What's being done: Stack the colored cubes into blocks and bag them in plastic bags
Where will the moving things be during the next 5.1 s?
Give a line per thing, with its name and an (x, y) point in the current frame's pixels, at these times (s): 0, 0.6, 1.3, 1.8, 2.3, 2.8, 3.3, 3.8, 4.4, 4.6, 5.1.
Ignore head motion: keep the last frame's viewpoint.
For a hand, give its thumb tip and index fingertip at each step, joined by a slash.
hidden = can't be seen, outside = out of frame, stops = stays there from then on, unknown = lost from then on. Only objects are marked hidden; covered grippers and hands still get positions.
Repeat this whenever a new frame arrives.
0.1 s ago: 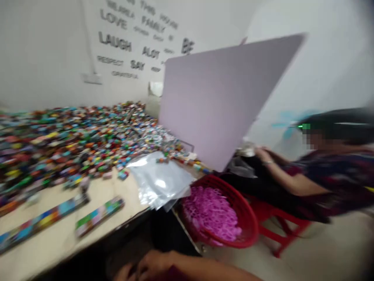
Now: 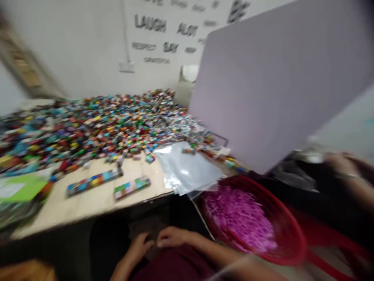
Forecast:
green and pastel cube strip: (132, 187) (132, 187) (132, 190) (131, 189) (139, 186) (133, 189) (95, 179) (98, 180) stops
small blue, green and red cube cluster: (150, 158) (150, 158) (152, 167) (152, 178) (153, 179) (149, 181) hidden hidden hidden hidden hidden
left hand: (152, 243)/(151, 236) (131, 206)/(132, 200) (149, 186)/(147, 176) (148, 187)/(146, 177) (131, 193)/(127, 178) (108, 202)/(106, 192) (58, 197)/(63, 183) (64, 196)/(66, 187) (68, 195)/(66, 188) stops
right hand: (158, 250)/(157, 250) (179, 193)/(174, 189) (154, 171)/(149, 167) (153, 183)/(148, 177) (156, 183)/(149, 172) (149, 186)/(144, 180) (113, 175)/(110, 169) (114, 176)/(111, 169) (120, 175)/(113, 168) (120, 174)/(113, 167) (123, 164)/(119, 161)

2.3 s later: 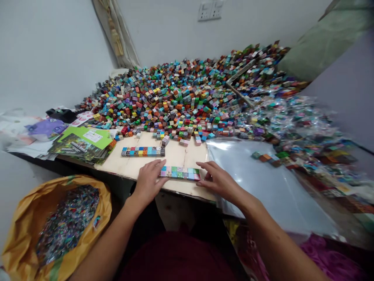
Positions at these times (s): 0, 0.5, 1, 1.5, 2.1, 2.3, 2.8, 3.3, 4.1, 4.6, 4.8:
green and pastel cube strip: (178, 173) (171, 174) (143, 149) stops
small gray and pink cube cluster: (165, 142) (165, 142) hidden hidden hidden hidden (168, 141) (172, 138) (163, 147) hidden hidden
left hand: (167, 178)/(167, 162) (146, 176)/(147, 165) (117, 154)/(120, 145) (120, 154)/(123, 147) (122, 155)/(122, 149) stops
right hand: (197, 180)/(193, 164) (188, 179)/(184, 170) (156, 152)/(155, 145) (157, 153)/(156, 145) (162, 154)/(158, 144) (162, 153)/(158, 144) (168, 143)/(165, 139) (171, 141)/(174, 134) (164, 154)/(158, 139) (161, 155)/(157, 141) (161, 154)/(161, 139)

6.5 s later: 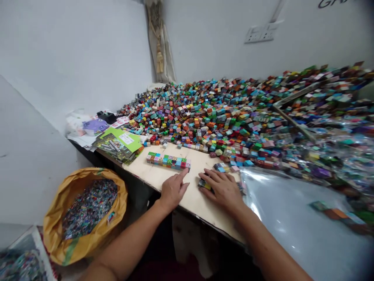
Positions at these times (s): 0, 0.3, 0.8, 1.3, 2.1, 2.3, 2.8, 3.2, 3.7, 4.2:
bunch of assorted colored cubes: (210, 184) (212, 184) (221, 183) (221, 183) (221, 183) (221, 183) (221, 183) (221, 185) (216, 185) (214, 185)
left hand: (188, 184)/(188, 170) (187, 182)/(186, 169) (175, 180)/(176, 180) (174, 181)/(175, 182) (174, 181)/(174, 183) (174, 182)/(173, 185) (172, 179)/(173, 179) (209, 197)/(210, 182) (212, 193)/(212, 179) (215, 199)/(213, 181)
right hand: (203, 185)/(200, 175) (204, 185)/(201, 175) (188, 169)/(185, 165) (179, 167)/(176, 162) (168, 167)/(166, 161) (161, 166)/(159, 160) (170, 174)/(167, 164) (229, 189)/(232, 175) (229, 195)/(223, 180) (226, 188)/(221, 177)

